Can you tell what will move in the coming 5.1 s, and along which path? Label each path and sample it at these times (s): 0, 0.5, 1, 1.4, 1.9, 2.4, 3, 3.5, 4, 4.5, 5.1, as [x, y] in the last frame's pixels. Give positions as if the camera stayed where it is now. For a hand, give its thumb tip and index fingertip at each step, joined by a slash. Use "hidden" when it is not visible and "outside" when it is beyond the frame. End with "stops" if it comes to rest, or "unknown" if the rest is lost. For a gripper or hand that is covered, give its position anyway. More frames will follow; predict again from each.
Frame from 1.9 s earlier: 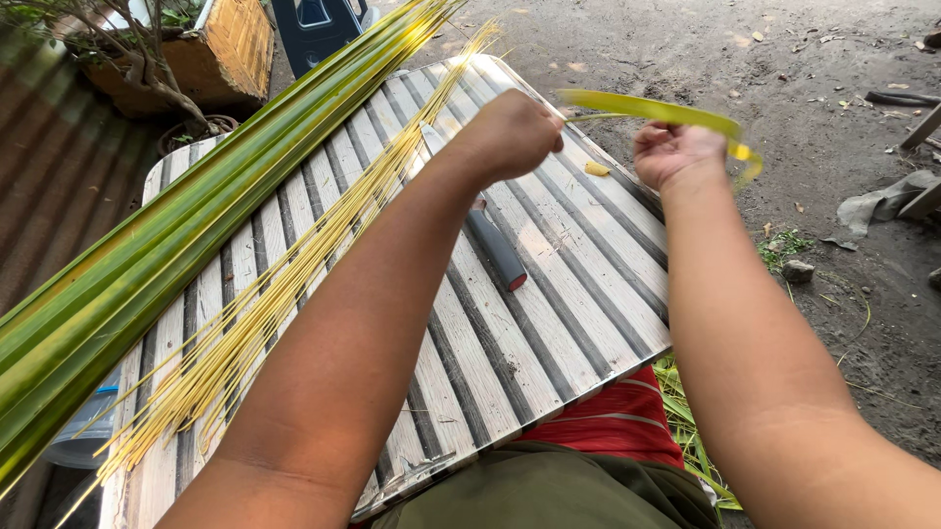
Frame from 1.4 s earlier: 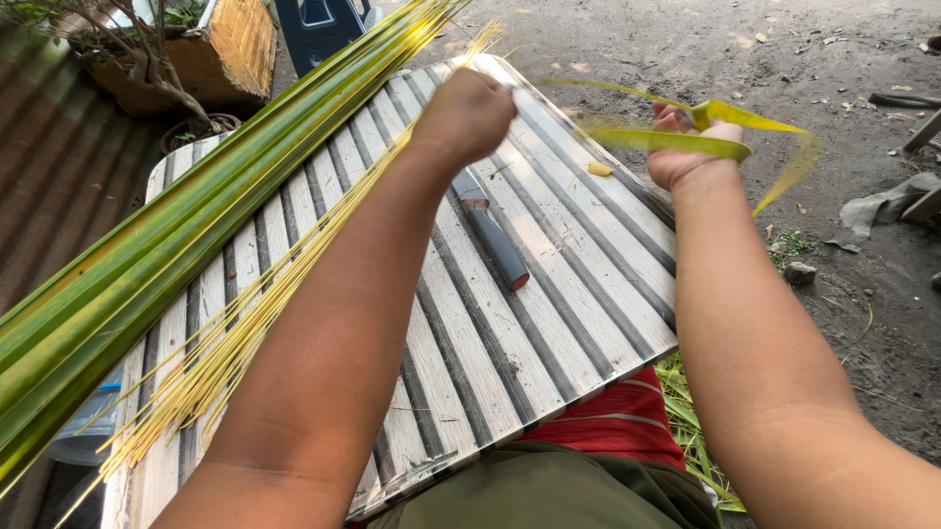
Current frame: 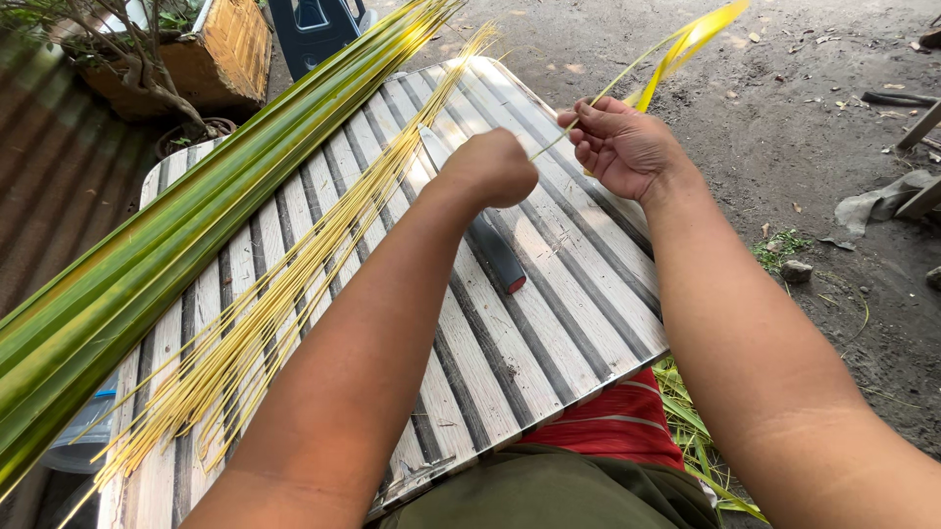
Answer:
palm leaflet with thin midrib: [610, 88] [639, 106] [580, 118] [572, 113] [569, 76] [611, 83] [637, 85] [632, 73] [630, 84] [622, 102] [606, 103]
left hand: [522, 166]/[517, 168] [525, 122]/[538, 141] [586, 119]/[593, 122] [551, 121]/[548, 121] outside/[507, 9] [578, 100]/[555, 104] [511, 153]/[508, 160] [547, 125]/[554, 127] [540, 146]/[556, 147] [516, 164]/[522, 170] [541, 131]/[544, 131]
right hand: [585, 103]/[581, 108] [579, 106]/[571, 110] [596, 99]/[588, 101] [579, 113]/[567, 114] [570, 135]/[567, 133] [585, 97]/[581, 103] [616, 91]/[604, 91] [596, 93]/[580, 93] [610, 97]/[602, 92] [637, 92]/[630, 87] [629, 92]/[622, 87]

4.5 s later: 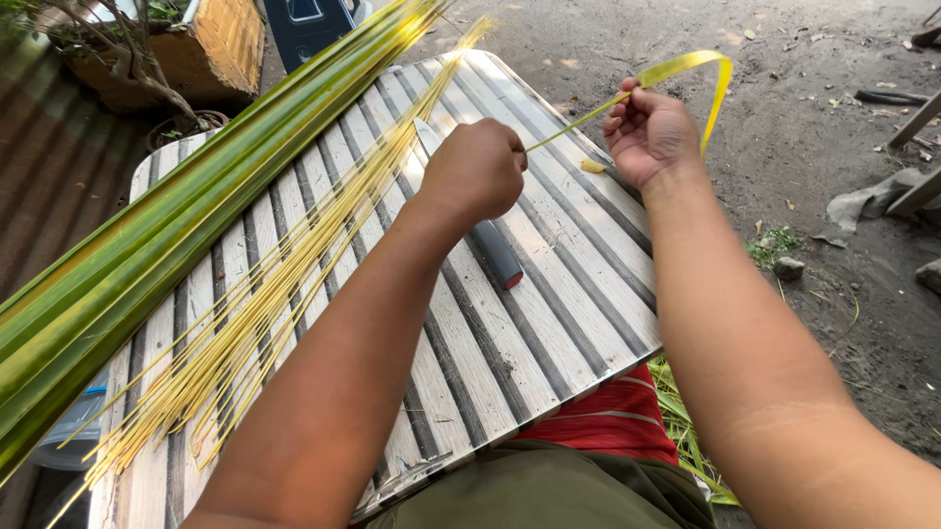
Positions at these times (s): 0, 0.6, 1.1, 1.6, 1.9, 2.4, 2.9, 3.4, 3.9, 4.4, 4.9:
palm leaflet with thin midrib: [620, 98] [604, 99] [591, 117] [584, 121] [587, 131] [491, 147] [561, 129] [436, 115] [396, 116] [354, 103] [559, 129]
left hand: [514, 161]/[520, 166] [539, 128]/[542, 128] [526, 142]/[530, 151] [532, 150]/[539, 152] [559, 154]/[563, 161] [466, 152]/[458, 154] [539, 132]/[540, 142] [341, 108]/[322, 101] [221, 113]/[189, 116] [323, 103]/[331, 116] [536, 152]/[530, 145]
right hand: [635, 89]/[628, 84] [627, 89]/[620, 83] [630, 96]/[623, 90] [614, 100]/[606, 96] [630, 106]/[625, 97] [672, 104]/[671, 97] [662, 99]/[656, 92] [733, 140]/[732, 128] [757, 160]/[754, 147] [655, 90]/[638, 97] [621, 84]/[613, 95]

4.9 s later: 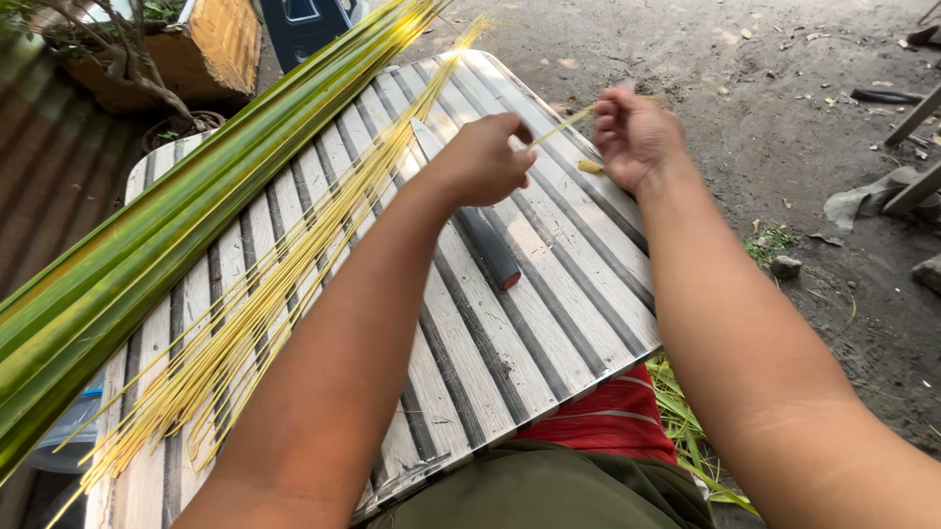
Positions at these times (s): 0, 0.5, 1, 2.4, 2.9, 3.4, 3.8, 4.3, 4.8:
knife with dark handle: [466, 210] [466, 210] [463, 202] [840, 166] [787, 204] [817, 229] [778, 219] [767, 209] [789, 213]
palm leaflet with thin midrib: [556, 129] [478, 103] [468, 92] [577, 203] [531, 230] [527, 236] stops
left hand: [533, 153]/[527, 145] [441, 148]/[456, 163] [466, 123]/[474, 119] [748, 188]/[737, 184] [740, 192]/[728, 197] [739, 185]/[725, 195] [732, 186]/[721, 195] stops
right hand: [618, 83]/[610, 95] [581, 95]/[573, 106] [457, 216]/[494, 199] [796, 189]/[807, 199] [777, 206]/[756, 215] [800, 216]/[786, 223] [767, 223]/[751, 230] [764, 222]/[744, 231] [785, 226]/[765, 231]

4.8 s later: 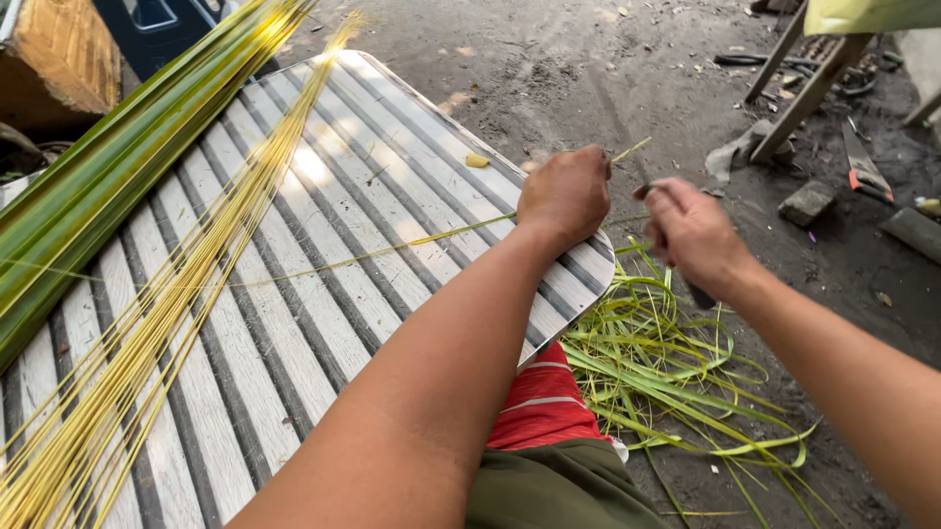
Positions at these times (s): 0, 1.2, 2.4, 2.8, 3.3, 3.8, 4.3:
knife with dark handle: [648, 188] [716, 177] [700, 177] [656, 201] [630, 195] [641, 196] [654, 198]
palm leaflet with thin midrib: [419, 241] [651, 110] [652, 146] [657, 140] stops
left hand: [602, 172]/[600, 178] [646, 177]/[629, 172] [615, 175]/[613, 178] stops
right hand: [652, 198]/[638, 204] [672, 198]/[677, 202] [694, 176]/[678, 184] [651, 192]/[631, 199] [637, 196]/[625, 210] [645, 196]/[629, 205] [655, 195]/[635, 203]

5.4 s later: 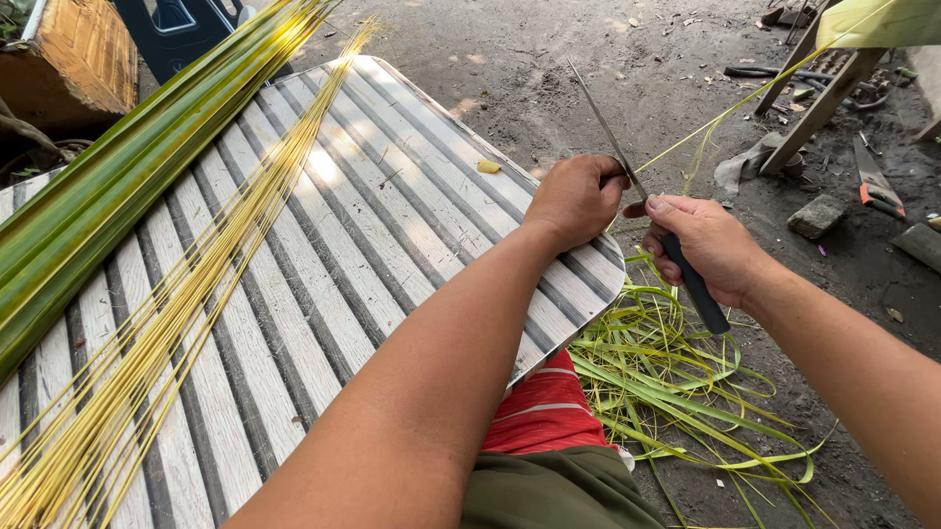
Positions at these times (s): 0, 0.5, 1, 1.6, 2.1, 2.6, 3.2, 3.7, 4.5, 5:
knife with dark handle: [645, 198] [646, 206] [648, 208] [660, 182] [657, 195] [674, 183] [644, 206] [702, 177] [659, 196] [676, 207]
palm leaflet with thin midrib: [669, 151] [663, 152] [663, 152] [625, 185] [627, 186] [633, 181] [617, 190] [630, 192] stops
left hand: [619, 180]/[628, 179] [619, 181]/[623, 179] [620, 178]/[627, 180] [583, 197]/[586, 201] [594, 200]/[586, 209] [606, 198]/[609, 209] [599, 202]/[602, 206] [596, 210]/[601, 221] [612, 199]/[613, 202] [608, 199]/[609, 207]
right hand: [653, 203]/[631, 219] [647, 204]/[636, 223] [652, 205]/[641, 223] [661, 186]/[645, 174] [661, 196]/[653, 172] [675, 185]/[672, 168] [648, 212]/[625, 191] [704, 179]/[701, 171] [662, 195]/[655, 190] [674, 195]/[655, 187]

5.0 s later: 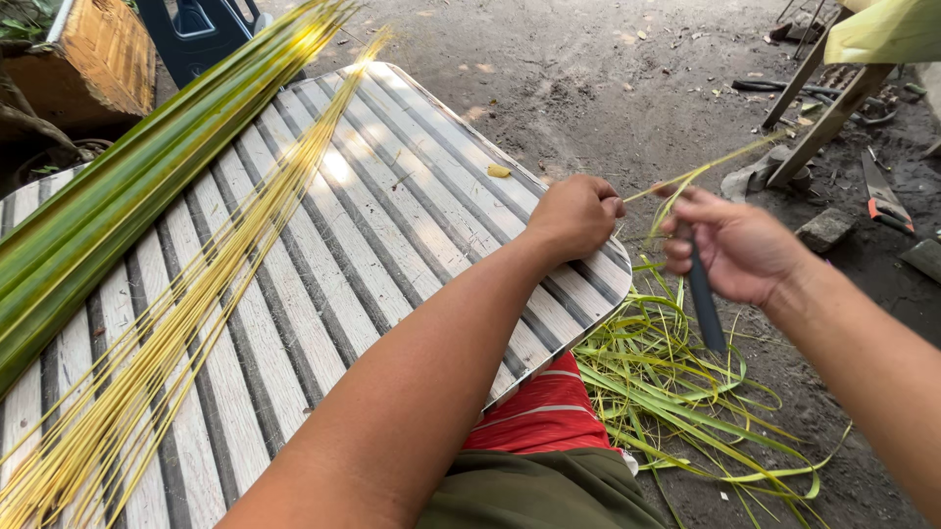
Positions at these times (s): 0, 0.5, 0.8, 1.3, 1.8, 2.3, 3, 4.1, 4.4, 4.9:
knife with dark handle: [682, 213] [716, 203] [663, 214] [707, 203] [716, 197] [717, 191] [681, 212] [682, 211] [715, 192] [723, 188]
palm leaflet with thin midrib: [638, 195] [642, 196] [631, 199] [638, 198] [637, 195] [622, 207] [636, 199] [638, 209] [595, 216] [587, 207]
left hand: [616, 204]/[617, 212] [619, 197]/[622, 217] [619, 197]/[618, 219] [620, 197]/[620, 218] [619, 196]/[618, 220] [597, 213]/[597, 232] [628, 208]/[625, 218] [629, 219]/[624, 223] [563, 229]/[560, 239] [559, 225]/[556, 219]
right hand: [680, 202]/[662, 193] [714, 193]/[695, 185] [666, 217]/[647, 198] [706, 192]/[703, 187] [715, 189]/[701, 177] [715, 186]/[708, 179] [679, 210]/[656, 197] [685, 210]/[663, 194] [716, 191]/[704, 179] [725, 184]/[715, 171]

